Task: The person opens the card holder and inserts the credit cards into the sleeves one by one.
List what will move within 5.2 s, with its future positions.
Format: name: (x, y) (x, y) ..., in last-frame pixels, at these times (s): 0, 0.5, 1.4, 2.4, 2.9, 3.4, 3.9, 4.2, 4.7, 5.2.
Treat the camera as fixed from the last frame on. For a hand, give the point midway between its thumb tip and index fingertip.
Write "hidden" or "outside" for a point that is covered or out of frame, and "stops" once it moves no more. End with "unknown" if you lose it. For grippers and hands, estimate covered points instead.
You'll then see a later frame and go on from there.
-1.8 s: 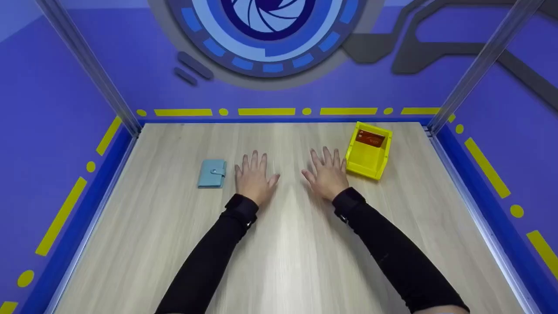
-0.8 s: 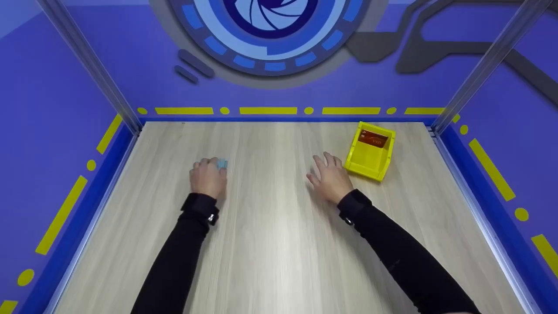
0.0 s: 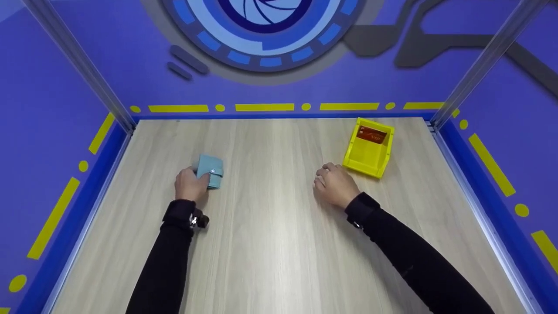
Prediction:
light blue card holder: (210, 171) (232, 172) (285, 178) (289, 183) (291, 184) (291, 184) (292, 188) (294, 192) stops
left hand: (206, 175) (227, 175) (281, 188) (287, 191) (286, 190) (283, 190) (285, 192) (287, 195) (287, 196) (280, 191)
right hand: (319, 180) (314, 183) (295, 189) (305, 189) (308, 181) (305, 183) (305, 187) (304, 187) (304, 189) (315, 191)

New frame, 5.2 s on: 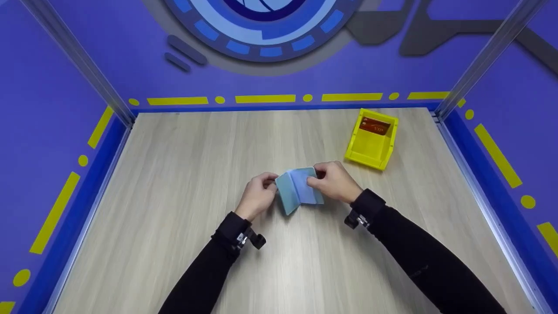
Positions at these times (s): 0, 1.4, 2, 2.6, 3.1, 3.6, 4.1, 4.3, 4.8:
light blue card holder: (297, 189) (297, 199) (298, 200) (299, 201) stops
left hand: (282, 184) (274, 194) (274, 194) (276, 195) stops
right hand: (317, 184) (321, 192) (314, 190) (315, 189) (313, 186) (315, 187) (317, 189) (313, 186) (301, 186)

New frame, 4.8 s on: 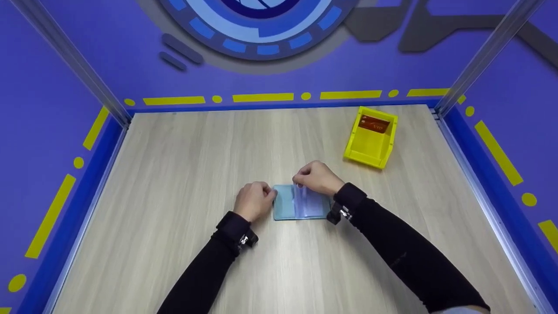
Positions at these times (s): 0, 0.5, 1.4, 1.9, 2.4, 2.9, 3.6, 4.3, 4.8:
right hand: (300, 186) (291, 190) (308, 193) (313, 195) (315, 195) (340, 159) (388, 126) (388, 125) (390, 121)

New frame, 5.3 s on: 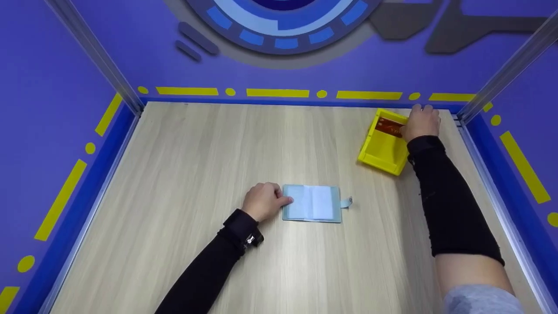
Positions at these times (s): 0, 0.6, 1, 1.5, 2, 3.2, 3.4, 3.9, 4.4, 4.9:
red VIP card: (391, 127) (393, 123) (397, 112) (377, 113) (328, 173) (318, 199) (316, 199) (311, 199) (308, 200) (301, 200)
right hand: (411, 122) (411, 124) (413, 117) (388, 123) (345, 180) (337, 211) (337, 212) (329, 212) (326, 214) (319, 214)

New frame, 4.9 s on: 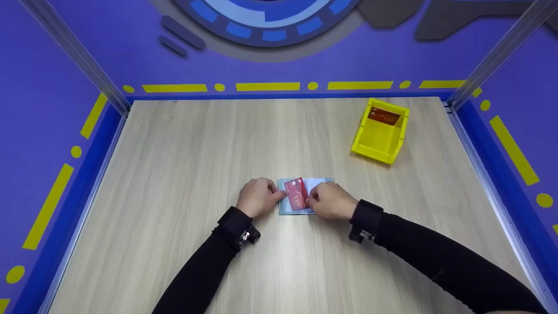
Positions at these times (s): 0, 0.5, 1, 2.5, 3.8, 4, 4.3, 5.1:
right hand: (315, 207) (311, 209) (310, 208) (323, 186) (311, 180) (304, 180) (297, 184) (293, 187)

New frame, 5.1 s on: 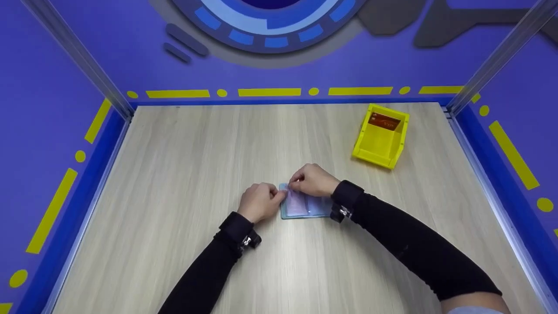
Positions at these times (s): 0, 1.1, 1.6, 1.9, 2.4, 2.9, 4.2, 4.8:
red VIP card: (385, 122) (385, 122) (385, 122) (383, 121) (383, 121) (385, 120) (362, 115) (324, 173)
right hand: (294, 191) (389, 119) (406, 121) (403, 122) (403, 118) (405, 119) (376, 124) (341, 179)

